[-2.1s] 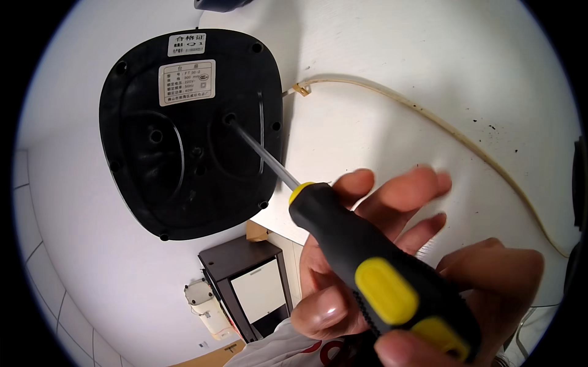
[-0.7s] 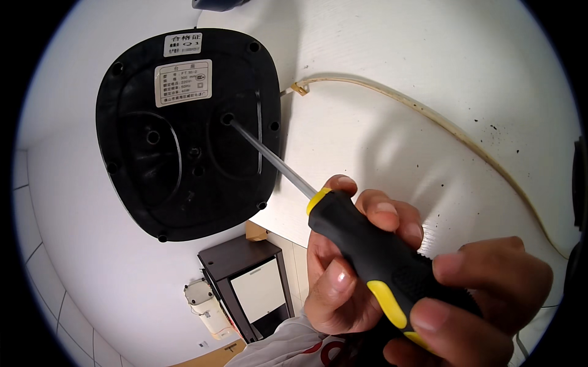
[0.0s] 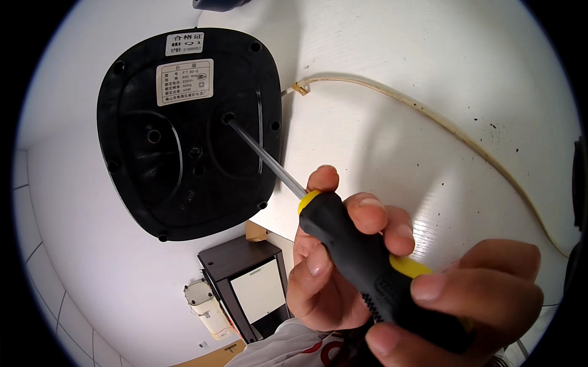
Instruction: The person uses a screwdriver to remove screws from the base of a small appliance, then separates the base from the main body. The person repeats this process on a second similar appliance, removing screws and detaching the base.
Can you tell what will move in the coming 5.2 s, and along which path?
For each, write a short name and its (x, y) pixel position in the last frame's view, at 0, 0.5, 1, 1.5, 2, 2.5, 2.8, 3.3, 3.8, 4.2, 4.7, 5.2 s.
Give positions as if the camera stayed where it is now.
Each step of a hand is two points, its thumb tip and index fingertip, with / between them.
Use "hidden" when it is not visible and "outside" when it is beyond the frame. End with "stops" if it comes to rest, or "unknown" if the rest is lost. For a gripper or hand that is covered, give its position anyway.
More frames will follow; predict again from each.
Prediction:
black and yellow screwdriver: (347, 242) (339, 247) (343, 248) (334, 253) (330, 241) (326, 252) (344, 237) (352, 227) (350, 218) (372, 215) (371, 201) (363, 206)
left hand: (316, 271)/(312, 155) (251, 258)/(326, 158) (284, 257)/(343, 200) (275, 246)/(332, 194) (271, 260)/(309, 153) (268, 267)/(302, 166) (307, 281)/(296, 147) (306, 248)/(306, 141) (299, 240)/(298, 150) (306, 232)/(309, 140) (299, 221)/(320, 141) (281, 233)/(331, 142)
right hand: (359, 308)/(418, 247) (336, 315)/(388, 270) (336, 309)/(380, 271) (345, 317)/(403, 289) (326, 347)/(412, 293) outside/(436, 263) (331, 310)/(395, 327) outside/(458, 269) (352, 338)/(427, 243) (374, 348)/(479, 223) (434, 344)/(505, 194) (395, 318)/(421, 270)

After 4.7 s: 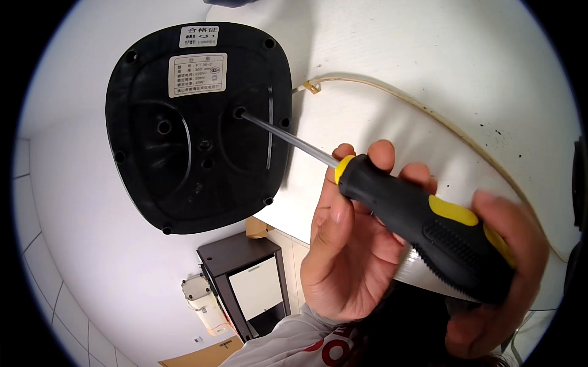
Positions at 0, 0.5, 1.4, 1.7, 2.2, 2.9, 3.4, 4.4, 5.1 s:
black and yellow screwdriver: (386, 195) (378, 199) (384, 201) (380, 210) (368, 221) (372, 218) (369, 221) (452, 216) (449, 215)
left hand: (313, 213)/(336, 136) (296, 225)/(347, 137) (292, 198)/(330, 129) (296, 185)/(300, 140) (297, 184)/(298, 149) (297, 184)/(300, 152) (294, 184)/(298, 152) (165, 210)/(122, 216) (162, 205)/(138, 188)
right hand: (444, 334)/(509, 194) (405, 310)/(433, 262) (413, 297)/(441, 264) (380, 302)/(398, 294) (366, 303)/(379, 335) (369, 298)/(390, 339) (387, 294)/(382, 328) (504, 303)/(502, 299) (506, 292)/(501, 280)

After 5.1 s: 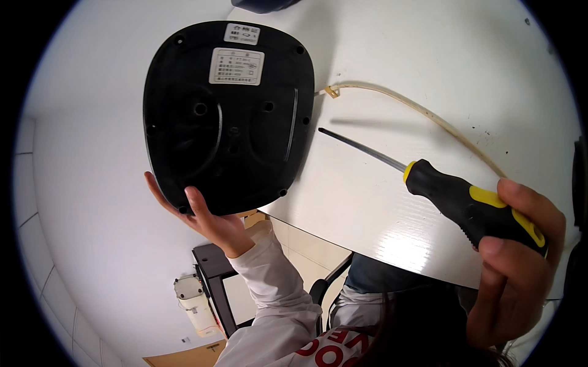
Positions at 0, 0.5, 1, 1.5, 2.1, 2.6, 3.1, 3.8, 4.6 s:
black and yellow screwdriver: (443, 191) (424, 243) (321, 273) (176, 266) (183, 271) (161, 304) (158, 315) (218, 310) (311, 284)
desk fan with black base: (230, 117) (162, 136) (163, 157) (164, 156) (165, 156) (178, 150) (191, 154) (202, 154) (231, 151)
left hand: (182, 187)/(156, 171) (134, 195)/(138, 172) (132, 201)/(133, 176) unknown
right hand: (498, 257)/(491, 240) outside/(503, 318) outside/(395, 364) (207, 361)/(199, 358) (212, 361)/(204, 364) (192, 354)/(176, 353) (196, 365)/(155, 365) (253, 352)/(216, 357) (333, 340)/(318, 341)

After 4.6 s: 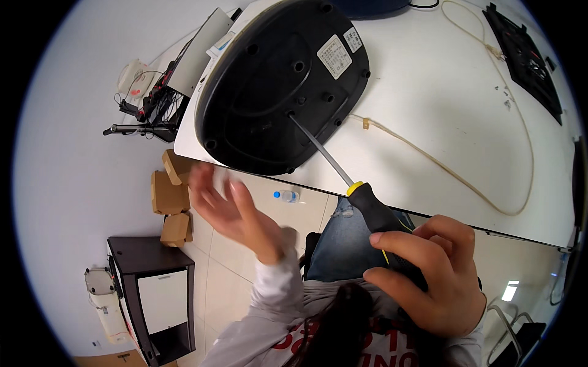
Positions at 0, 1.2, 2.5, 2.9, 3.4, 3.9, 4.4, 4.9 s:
black and yellow screwdriver: (373, 211) (372, 208) (362, 212) (372, 201) (362, 214) (355, 214) (368, 204) (371, 206)
left hand: (253, 176)/(212, 160) (358, 223)/(373, 176) (307, 243)/(350, 198) (323, 230)/(357, 175) (315, 233)/(346, 178) (314, 233)/(353, 181) (335, 235)/(357, 167) (337, 233)/(349, 165)
right hand: (393, 276)/(386, 275) (410, 267)/(416, 233) (374, 328)/(404, 250) (371, 284)/(407, 238) (376, 302)/(424, 220) (367, 290)/(370, 271) (376, 283)/(402, 233) (384, 298)/(411, 221)

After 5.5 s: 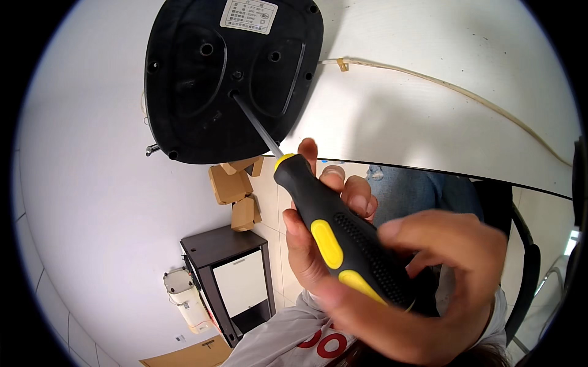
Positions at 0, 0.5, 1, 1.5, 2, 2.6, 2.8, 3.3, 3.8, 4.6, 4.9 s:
black and yellow screwdriver: (311, 196) (327, 192) (314, 200) (330, 175) (311, 198) (287, 217) (322, 196) (347, 172) (122, 78) (54, 203) (65, 204)
desk fan with black base: (233, 67) (233, 67) (233, 67) (233, 67) (233, 67) (233, 67) (233, 67) (244, 73) (190, 51) (162, 74) (158, 86)
left hand: (262, 221)/(305, 139) (305, 222)/(301, 134) (254, 219)/(303, 144) (275, 212)/(302, 129) (280, 199)/(279, 134) (254, 223)/(292, 151) (302, 205)/(303, 143) (227, 149)/(187, 155) (146, 120)/(130, 118) (125, 148)/(121, 135) (124, 155)/(121, 143)
right hand: (326, 316)/(363, 230) (344, 301)/(391, 202) (340, 299)/(333, 279) (371, 256)/(367, 218) (326, 317)/(372, 210) (312, 301)/(335, 252) (339, 285)/(372, 192) (383, 260)/(351, 234) unknown

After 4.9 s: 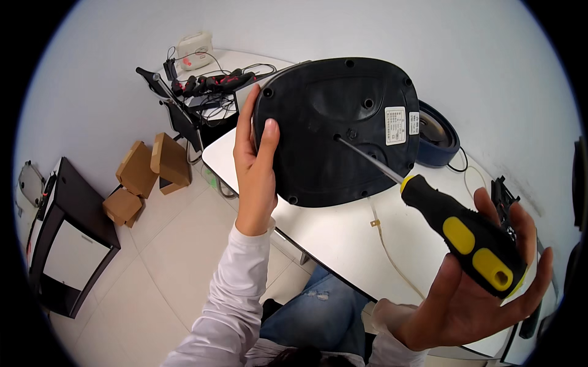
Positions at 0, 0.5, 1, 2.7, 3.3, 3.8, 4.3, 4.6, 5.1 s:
black and yellow screwdriver: (435, 206) (422, 224) (435, 226) (425, 228) (422, 224) (424, 290) (378, 253) (383, 255) (384, 255)
desk fan with black base: (338, 132) (338, 136) (339, 136) (344, 140) (328, 136) (320, 133) (326, 137) (332, 136) (337, 135)
left hand: (274, 117)/(260, 90) (272, 122)/(256, 95) (272, 124)/(257, 97) (277, 132)/(261, 105) (255, 128)/(242, 102) (244, 127)/(235, 101) (241, 131)/(229, 105) (246, 129)/(231, 98) (255, 139)/(233, 99)
right hand: (453, 261)/(558, 242) (429, 284)/(519, 271) (447, 289)/(534, 277) (459, 337)/(528, 292) (456, 318)/(514, 271) (493, 299)/(502, 249) (383, 206)/(399, 177) (390, 207)/(407, 180) (389, 207)/(409, 181)

